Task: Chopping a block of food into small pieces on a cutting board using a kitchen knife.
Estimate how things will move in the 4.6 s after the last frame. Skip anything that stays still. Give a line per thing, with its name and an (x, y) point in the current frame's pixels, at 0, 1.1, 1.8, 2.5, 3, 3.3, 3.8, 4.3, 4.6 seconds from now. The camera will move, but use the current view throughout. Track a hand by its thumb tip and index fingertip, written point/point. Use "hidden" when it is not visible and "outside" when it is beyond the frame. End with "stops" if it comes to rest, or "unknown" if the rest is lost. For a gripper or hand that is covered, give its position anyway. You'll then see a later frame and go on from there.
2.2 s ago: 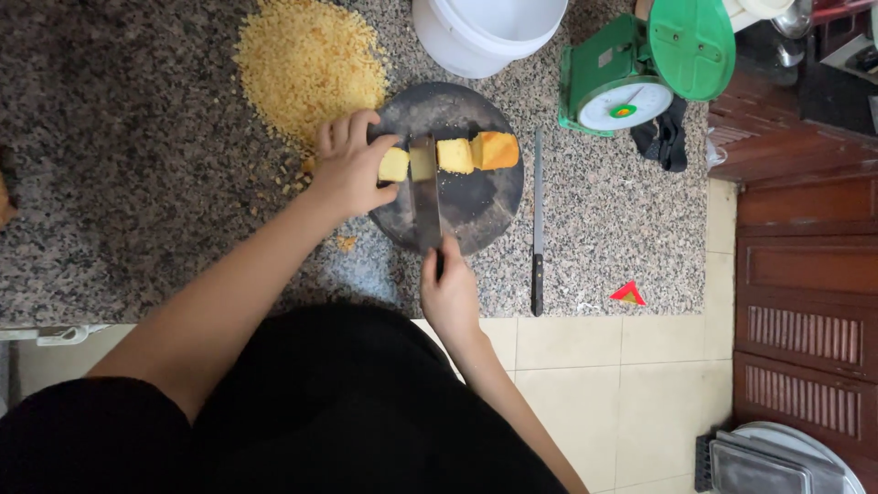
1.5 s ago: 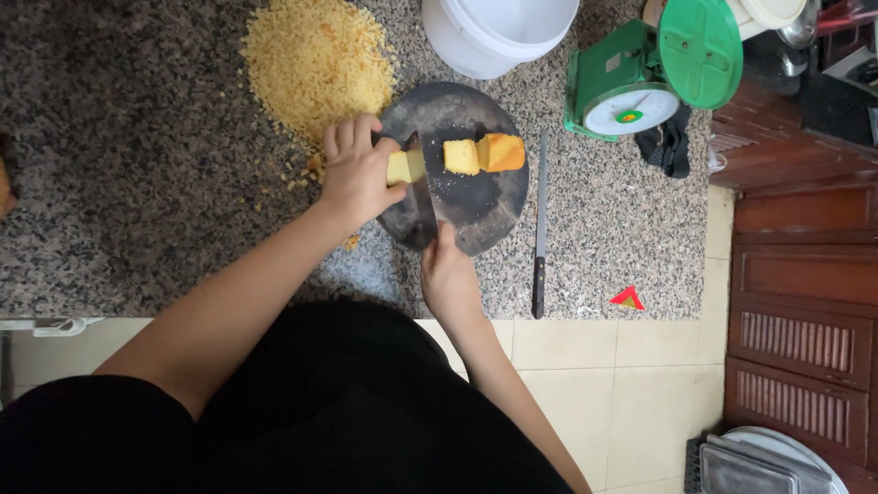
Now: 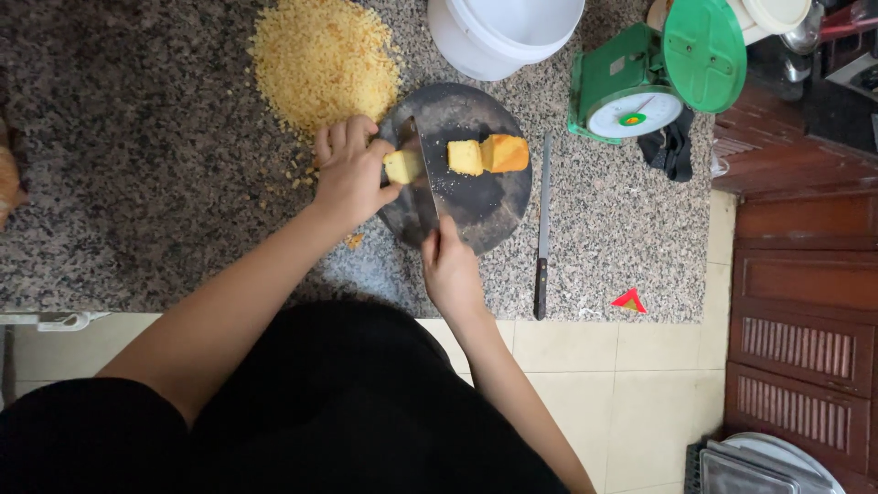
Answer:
broad kitchen cleaver: (424, 185) (409, 174) (406, 174) (403, 174) (434, 175) (424, 218) (425, 217) (422, 204) (416, 204)
pale yellow cake slice: (397, 167) (395, 168) (400, 167) (401, 167) (402, 172) (399, 168) (405, 158) (422, 157) (422, 157)
left hand: (397, 191)/(389, 153) (389, 190)/(383, 157) (389, 191)/(384, 159) (387, 191)/(381, 159) (386, 188)/(381, 158) (383, 183)/(382, 156) (379, 175)/(384, 161) (376, 184)/(368, 176) (378, 181)/(371, 175)
right hand: (431, 233)/(438, 226) (417, 225)/(429, 202) (413, 224)/(422, 206) (413, 223)/(422, 205) (445, 227)/(444, 209) (444, 267)/(445, 262) (446, 265)/(448, 260) (440, 253)/(441, 236) (435, 254)/(440, 244)

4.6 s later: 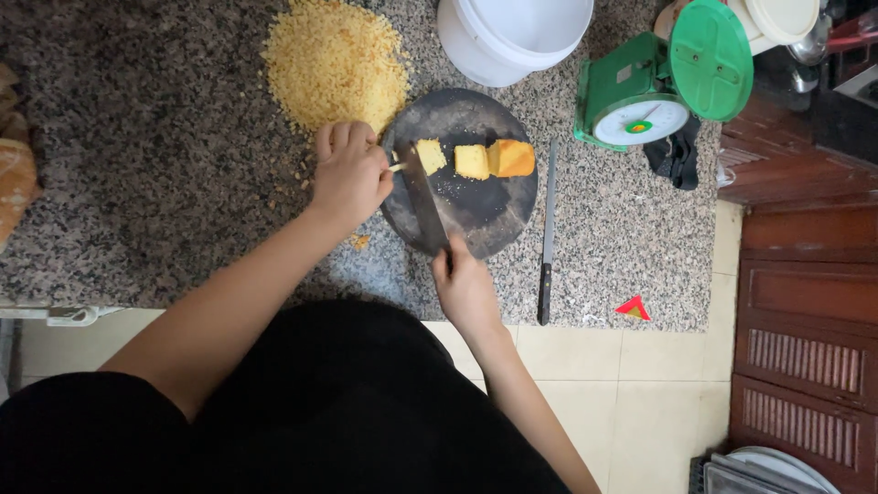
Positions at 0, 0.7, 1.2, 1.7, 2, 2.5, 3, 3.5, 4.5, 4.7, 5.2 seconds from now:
broad kitchen cleaver: (424, 202) (416, 203) (411, 209) (410, 206) (425, 203) (470, 213) (469, 205) (465, 204) (441, 194) (437, 190) (431, 190)
pale yellow cake slice: (431, 156) (431, 156) (431, 156) (431, 156) (431, 156) (446, 152) (444, 148) (443, 145) (453, 143) stops
left hand: (387, 177)/(380, 171) (382, 181)/(376, 174) (379, 180)/(375, 172) (360, 157)/(354, 149) (371, 158)/(374, 145) (429, 157)/(431, 138) (427, 166)/(426, 146) (426, 172)/(426, 156) (406, 172)/(399, 161) stops
right hand: (441, 252)/(446, 242) (435, 255)/(436, 237) (429, 256)/(429, 237) (429, 257)/(433, 235) (444, 257)/(447, 244) (476, 262)/(475, 255) (475, 256)/(475, 246) (472, 254)/(472, 243) (454, 244)/(458, 228) (452, 239)/(454, 227) (450, 241)/(451, 221)

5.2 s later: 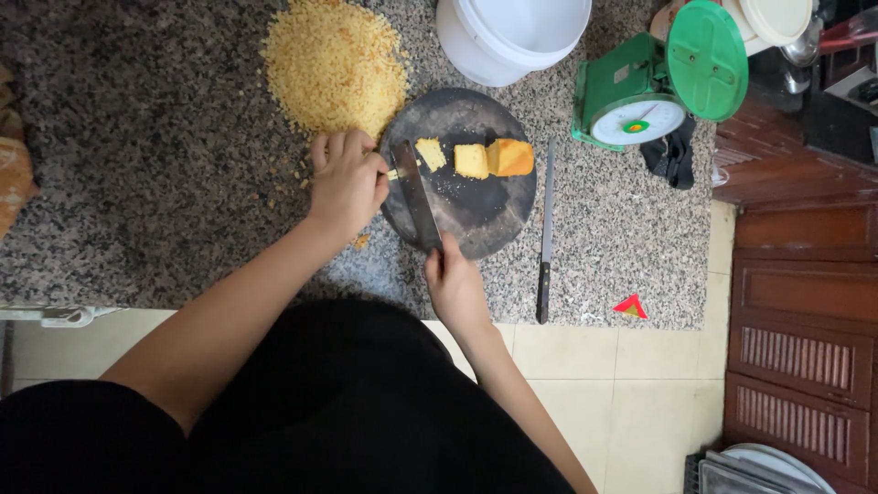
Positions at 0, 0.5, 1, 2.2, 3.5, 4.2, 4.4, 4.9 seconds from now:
broad kitchen cleaver: (416, 202) (430, 201) (420, 206) (481, 213) (445, 200) (438, 198) (433, 194) (431, 197)
pale yellow cake slice: (431, 154) (431, 154) (431, 154) (452, 154) (422, 162) (416, 164) stops
left hand: (385, 181)/(382, 173) (382, 184)/(376, 177) (392, 151)/(386, 139) (437, 155)/(440, 136) (408, 175)/(400, 162) stops
right hand: (434, 253)/(436, 233) (443, 254)/(446, 249) (436, 262)/(439, 244) (485, 265)/(488, 262) (457, 252)/(459, 244) (451, 249)/(459, 229) stops

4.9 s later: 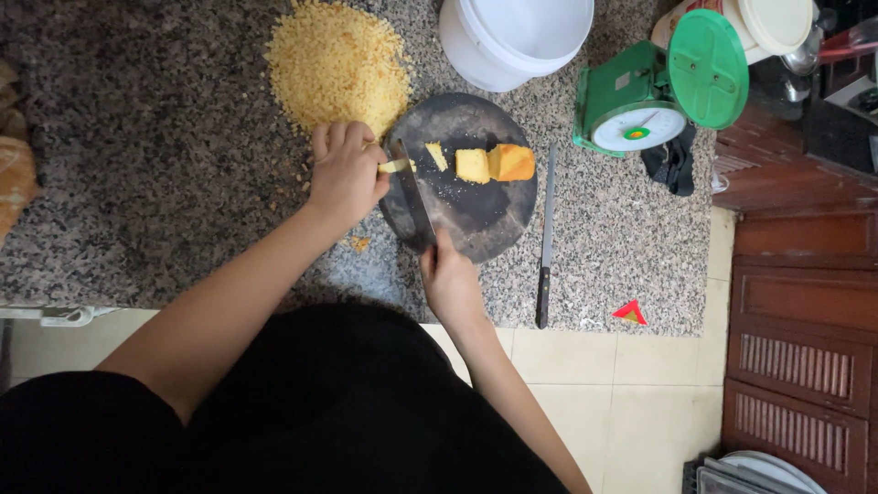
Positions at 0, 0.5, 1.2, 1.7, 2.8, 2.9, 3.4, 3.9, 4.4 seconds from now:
broad kitchen cleaver: (413, 199) (413, 197) (406, 197) (400, 206) (449, 209) (444, 208) (431, 203) (429, 196) (424, 195)
pale yellow cake slice: (392, 166) (394, 164) (387, 165) (436, 158) (420, 161) (415, 164) (409, 170) stops
left hand: (384, 180)/(381, 164) (382, 178)/(378, 162) (380, 179)/(378, 167) (363, 152)/(358, 141) (409, 167)/(408, 154) (405, 173)/(402, 159) stops
right hand: (429, 249)/(437, 228) (429, 249)/(437, 221) (426, 251)/(428, 230) (419, 260)/(422, 250) (452, 260)/(453, 252) (449, 258)/(451, 242) (440, 251)/(444, 235) (440, 245)/(444, 227) (437, 246)/(443, 224)

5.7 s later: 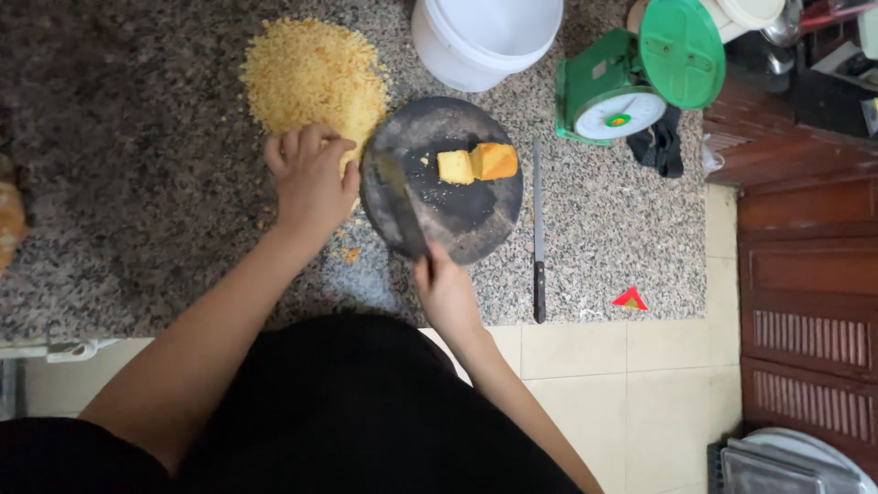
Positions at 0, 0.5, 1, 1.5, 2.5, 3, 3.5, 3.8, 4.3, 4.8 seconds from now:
broad kitchen cleaver: (402, 209) (478, 201) (488, 191) (443, 187) (424, 192) (413, 194) (411, 190) (411, 185) stops
pale yellow cake slice: hidden (446, 146) (429, 154) (395, 150) (388, 167) stops
left hand: (355, 167)/(350, 149) (440, 153)/(426, 128) (423, 161)/(415, 150) (389, 149)/(381, 142) (392, 192)/(377, 156) (391, 194)/(382, 157) (390, 192)/(378, 153) stops
right hand: (423, 260)/(425, 246) (476, 254)/(476, 243) (483, 245)/(484, 234) (448, 240)/(449, 227) (435, 241)/(437, 228) (429, 242)/(433, 222) (424, 235)/(430, 231) (426, 232)/(427, 219) stops

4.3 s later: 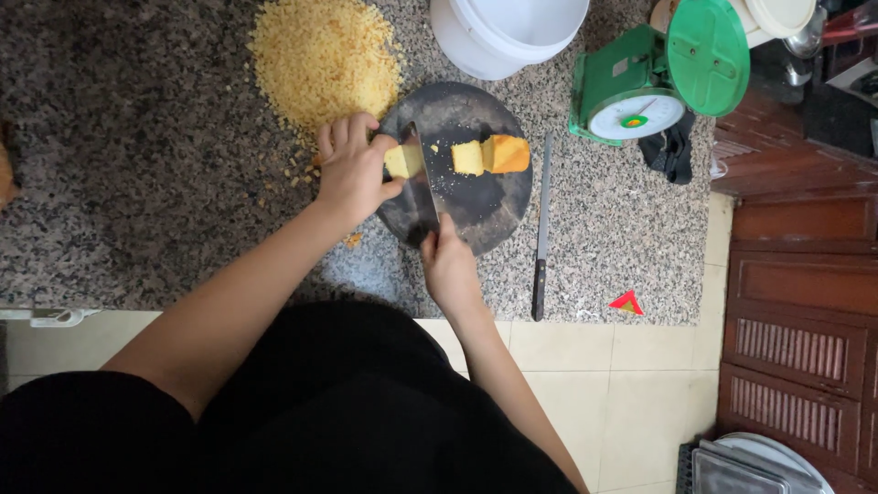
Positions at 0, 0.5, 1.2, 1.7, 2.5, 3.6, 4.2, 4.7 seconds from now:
broad kitchen cleaver: (423, 182) (422, 178) (418, 179) (409, 188) (406, 186) (460, 216) (458, 215) (453, 211)
pale yellow cake slice: (397, 162) (396, 162) (392, 163) (396, 166) (398, 165) (410, 160) (422, 143) (424, 146)
left hand: (398, 187)/(391, 149) (397, 186)/(387, 145) (393, 188)/(385, 149) (391, 191)/(384, 157) (388, 192)/(381, 159) (382, 173)/(423, 152) (406, 163)/(418, 129) (407, 163)/(410, 145)
right hand: (431, 233)/(440, 217) (432, 231)/(438, 223) (428, 231)/(433, 222) (423, 239)/(430, 220) (418, 237)/(424, 217) (468, 265)/(468, 261) (465, 264)/(466, 258) (461, 260)/(460, 258)

